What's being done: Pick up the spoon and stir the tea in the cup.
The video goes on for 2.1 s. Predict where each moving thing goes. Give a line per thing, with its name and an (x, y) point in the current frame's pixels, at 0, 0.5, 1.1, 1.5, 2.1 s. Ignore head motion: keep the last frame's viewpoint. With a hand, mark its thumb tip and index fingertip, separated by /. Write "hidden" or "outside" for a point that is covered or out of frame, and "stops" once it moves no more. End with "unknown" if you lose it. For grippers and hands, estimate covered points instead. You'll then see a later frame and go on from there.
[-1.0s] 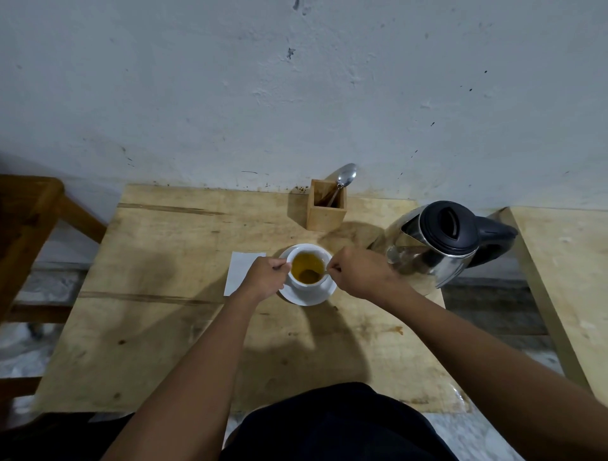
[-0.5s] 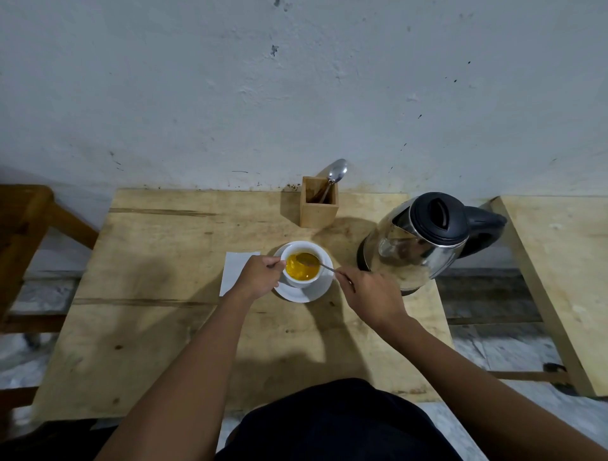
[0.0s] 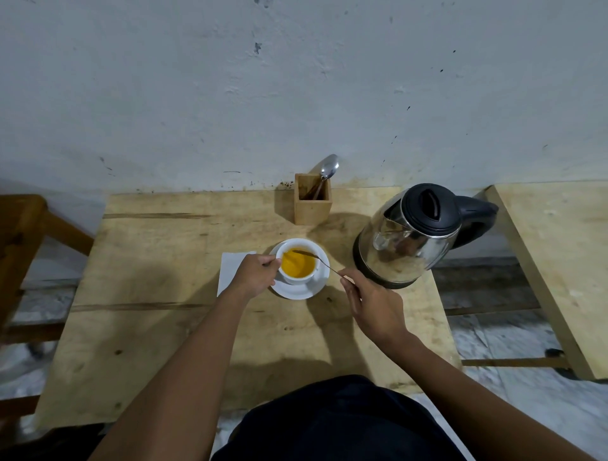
metal teaspoon: (326, 265) (328, 265) (331, 271) (354, 281) (341, 282)
right hand: (345, 280)/(341, 273) (344, 279)/(340, 273) (354, 287)/(348, 297) (362, 299)/(355, 307) (348, 292)/(345, 307)

